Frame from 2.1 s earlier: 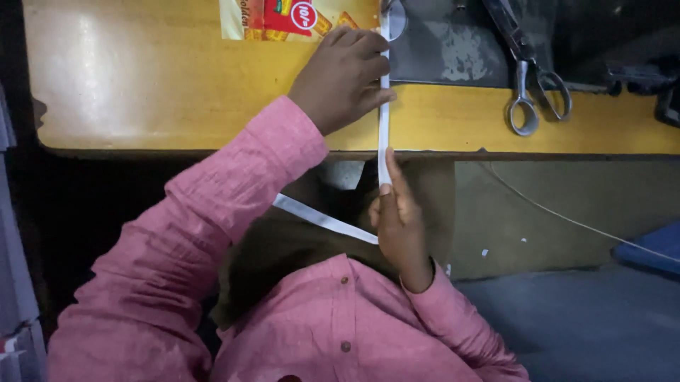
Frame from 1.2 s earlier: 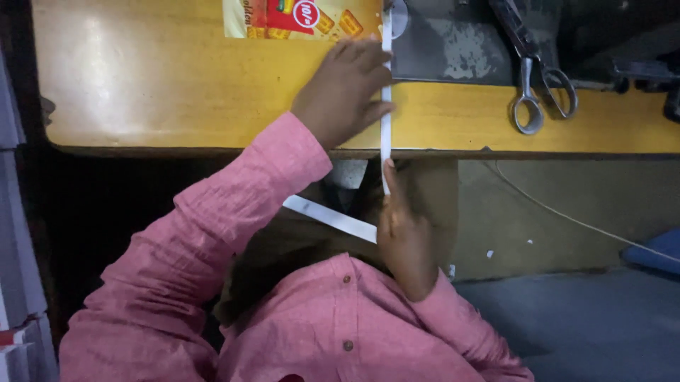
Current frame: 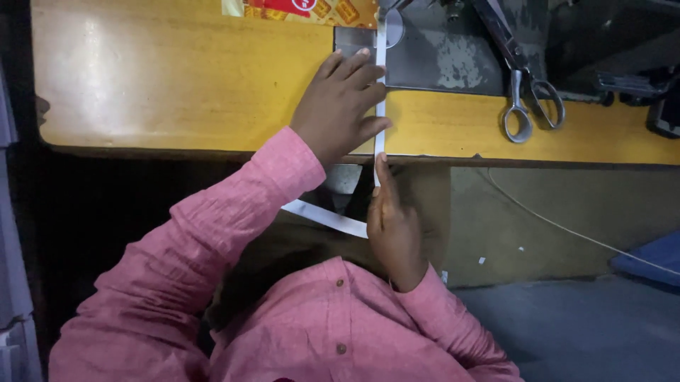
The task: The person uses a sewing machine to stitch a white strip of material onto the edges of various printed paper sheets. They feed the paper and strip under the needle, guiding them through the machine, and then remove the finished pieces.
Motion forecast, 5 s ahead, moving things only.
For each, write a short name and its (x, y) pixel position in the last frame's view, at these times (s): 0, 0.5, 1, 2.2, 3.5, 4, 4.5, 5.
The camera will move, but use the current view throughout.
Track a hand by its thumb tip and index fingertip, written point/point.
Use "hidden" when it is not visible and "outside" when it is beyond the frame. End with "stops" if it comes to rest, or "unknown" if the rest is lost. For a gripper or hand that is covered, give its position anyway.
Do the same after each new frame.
white fabric strip: (379, 144) (379, 150) (367, 161) (380, 185) (377, 182) (379, 167) (382, 146) (383, 135)
red soy sauce advert sheet: hidden outside outside (303, 128) (301, 113) (304, 110) (306, 74) (306, 32)
left hand: (388, 124)/(380, 97) (266, 199)/(249, 154) outside (361, 127)/(371, 91) (358, 117)/(389, 87) (385, 152)/(376, 124) (382, 128)/(380, 107) (375, 123)/(378, 117)
right hand: (376, 195)/(381, 159) (376, 195)/(381, 161) (362, 202)/(373, 167) (378, 200)/(387, 164) (376, 205)/(386, 168) (375, 213)/(379, 177) (381, 192)/(385, 154) (387, 143)/(383, 113)

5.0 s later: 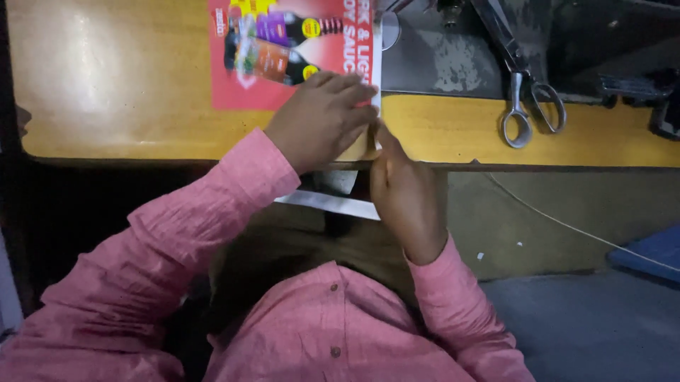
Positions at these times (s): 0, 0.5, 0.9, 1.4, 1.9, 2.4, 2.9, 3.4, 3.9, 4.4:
white fabric strip: (377, 138) (378, 100) (379, 89) (376, 155) (373, 152) (372, 155) (374, 150) (375, 140) (377, 150) (376, 135)
red soy sauce advert sheet: (294, 37) (293, 3) outside (284, 19) (279, 37) (286, 27) (289, 19) (293, 6) (293, 6) hidden
left hand: (369, 126)/(372, 118) (369, 85)/(371, 75) (366, 63)/(368, 61) (376, 71)/(377, 72) (385, 107)/(375, 82) (384, 104)/(373, 83) (382, 95)/(374, 75) (384, 117)/(375, 93) (389, 152)/(388, 123) (378, 137)/(374, 117)
right hand: (381, 148)/(377, 116) (385, 107)/(374, 74) (385, 93)/(375, 63) (379, 178)/(385, 142) (373, 208)/(376, 169) (370, 207)/(376, 168) (372, 201)/(376, 165) (377, 188)/(379, 151) (371, 203)/(370, 163) (377, 191)/(379, 154)

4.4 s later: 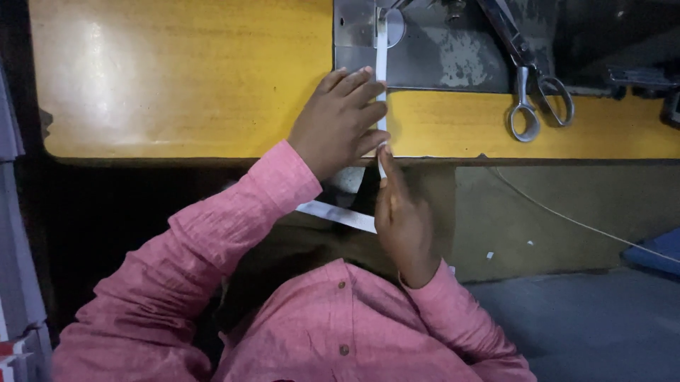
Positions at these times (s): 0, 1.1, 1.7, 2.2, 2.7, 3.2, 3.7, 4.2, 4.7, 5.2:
white fabric strip: (382, 133) (395, 131) (381, 130) (382, 138) (380, 135) (383, 125) (382, 128) (384, 145) (367, 115) (371, 115)
metal tailor scissors: (527, 66) (527, 66) (527, 66) (527, 66) (527, 66) (527, 66) (527, 66) (527, 66) (512, 67) (524, 79)
left hand: (385, 135)/(381, 116) (383, 88)/(384, 73) (391, 97)/(382, 77) (390, 149)/(380, 120) (391, 120)/(384, 92) (392, 95)/(383, 67) (388, 110)/(383, 95) (370, 53)/(359, 67) outside outside
right hand: (384, 187)/(386, 151) (400, 140)/(401, 110) (384, 183)/(388, 142) (380, 198)/(384, 162) (382, 181)/(385, 142) (387, 177)/(388, 138) (390, 164)/(388, 128) (391, 170)/(397, 137) (509, 98)/(515, 88) (516, 126)/(527, 137)

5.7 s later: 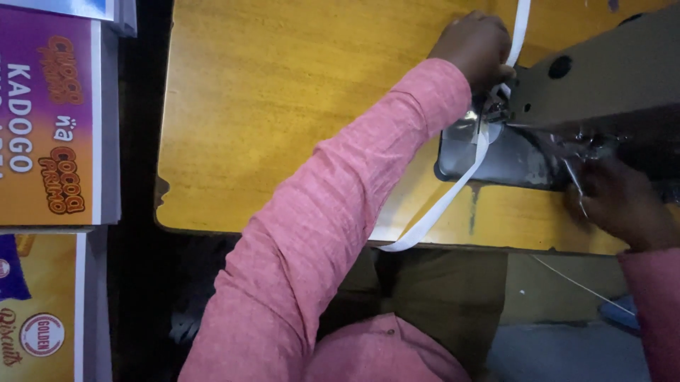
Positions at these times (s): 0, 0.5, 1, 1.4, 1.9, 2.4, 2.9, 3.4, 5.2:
white fabric strip: (452, 193) (454, 191) (446, 190) (483, 242) (484, 220) (474, 227) (477, 234) (474, 225) (476, 213)
metal tailor scissors: (568, 159) (551, 144) (600, 157) (618, 162) stops
left hand: (513, 73)/(501, 65) (512, 76)/(505, 71) (491, 96)/(490, 60) (474, 311)/(468, 306) (486, 228)/(486, 205) (486, 203)/(487, 167) (490, 245)/(477, 214) (482, 207)/(480, 178) unknown
right hand: (576, 195)/(569, 175) (567, 158)/(572, 148) (600, 194)/(604, 181) (494, 265)/(487, 224) (475, 267)/(487, 232) (470, 266)/(481, 235) (469, 288)/(472, 260) (469, 268)/(479, 237) (472, 264)/(478, 232)

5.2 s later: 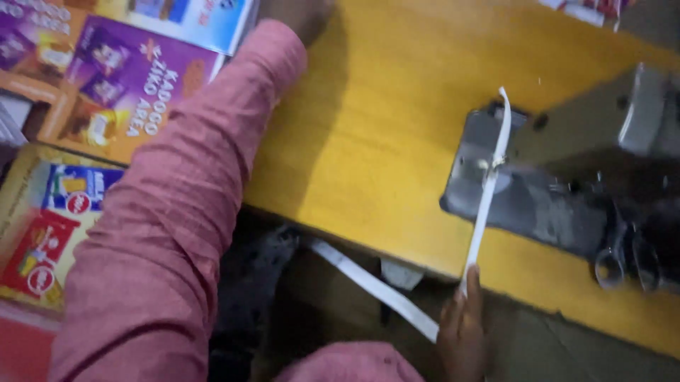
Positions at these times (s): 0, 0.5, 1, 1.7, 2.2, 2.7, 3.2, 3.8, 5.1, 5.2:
white fabric strip: (473, 253) (479, 267) (473, 261) (470, 291) (468, 293) (467, 286) (472, 276) (465, 283) (478, 240) (480, 236)
red and white tomato sachet advert sheet: hidden hidden (296, 102) (446, 287) (441, 274) (446, 283) (458, 262) (452, 231) (472, 179) (474, 172)
right hand: (461, 299)/(474, 272) (461, 312)/(481, 287) (462, 307)/(473, 279) (480, 313)/(481, 278) (466, 314)/(477, 281) (460, 317)/(469, 285) (467, 304)/(474, 273) (458, 315)/(471, 285) (485, 257)/(481, 227) (487, 249)/(482, 221)

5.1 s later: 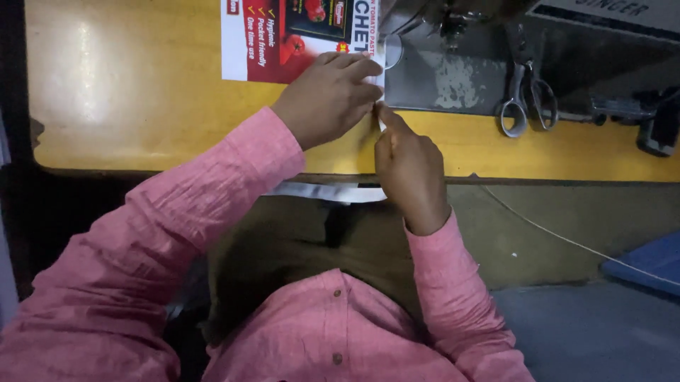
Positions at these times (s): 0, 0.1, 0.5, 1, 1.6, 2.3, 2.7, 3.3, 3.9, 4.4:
white fabric strip: (380, 122) (381, 117) (378, 100) (378, 164) (379, 164) (378, 163) (377, 150) (378, 155) (379, 161) (384, 181)
red and white tomato sachet advert sheet: (303, 23) (305, 14) (304, 6) (307, 42) (299, 37) stops
blue and yellow Zesta jam advert sheet: hidden hidden hidden hidden hidden hidden hidden outside (227, 93) (303, 131)
left hand: (375, 102)/(375, 99) (375, 98)/(373, 92) (374, 78)/(375, 73) (381, 90)/(377, 91) (388, 140)/(382, 117) (384, 150)/(378, 129) (362, 124)/(360, 100) outside (304, 135)/(292, 124) (395, 198)/(370, 162)
right hand: (389, 138)/(381, 108) (389, 129)/(380, 100) (384, 105)/(375, 86) (382, 191)/(388, 155) (375, 211)/(382, 177) (376, 206)/(379, 170) (378, 200)/(380, 167) (377, 203)/(384, 169) (382, 202)/(386, 166) (386, 206)/(392, 168)

